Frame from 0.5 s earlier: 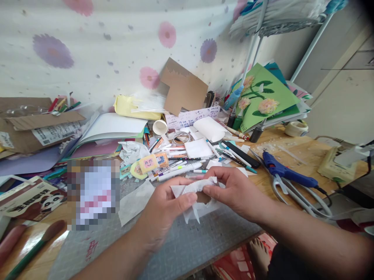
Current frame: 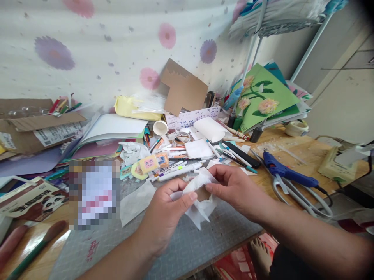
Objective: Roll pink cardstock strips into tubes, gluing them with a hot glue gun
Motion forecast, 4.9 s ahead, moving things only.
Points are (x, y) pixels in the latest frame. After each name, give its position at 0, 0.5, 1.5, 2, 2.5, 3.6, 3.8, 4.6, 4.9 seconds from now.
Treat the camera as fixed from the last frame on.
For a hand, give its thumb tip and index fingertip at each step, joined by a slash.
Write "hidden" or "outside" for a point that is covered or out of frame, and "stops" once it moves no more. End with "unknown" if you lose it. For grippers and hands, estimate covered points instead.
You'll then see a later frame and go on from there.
cardboard disc wrapped in white tissue: (200, 195) (202, 205) (200, 202) (191, 189) (193, 187) (210, 195) (200, 186) stops
blue hot glue gun: (285, 171) (285, 171) (285, 171) (285, 171) (320, 143) (241, 160) (265, 159) (261, 194) (266, 189)
left hand: (199, 191)/(195, 194) (199, 193)/(194, 205) (198, 189)/(194, 202) (186, 177)/(184, 185) (189, 179)/(184, 185) (205, 196)/(209, 200) (198, 188)/(198, 197) (194, 190)/(193, 202) (194, 188)/(192, 201)
right hand: (206, 188)/(206, 186) (202, 197)/(196, 194) (209, 178)/(209, 179) (295, 172)/(284, 164) (290, 158)/(291, 155) (218, 178)/(220, 166) (238, 176)/(235, 165) (239, 199)/(247, 208) (244, 195)/(255, 206)

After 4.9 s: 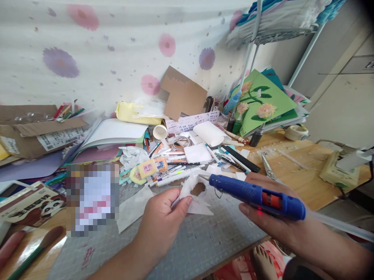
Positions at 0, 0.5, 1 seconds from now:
blue hot glue gun: (258, 198) (265, 196) (265, 193)
left hand: (191, 194)/(189, 208) (194, 194)/(189, 207) (193, 192)/(193, 201)
right hand: (240, 202)/(252, 214) (245, 204)/(243, 207) (248, 199)/(262, 215)

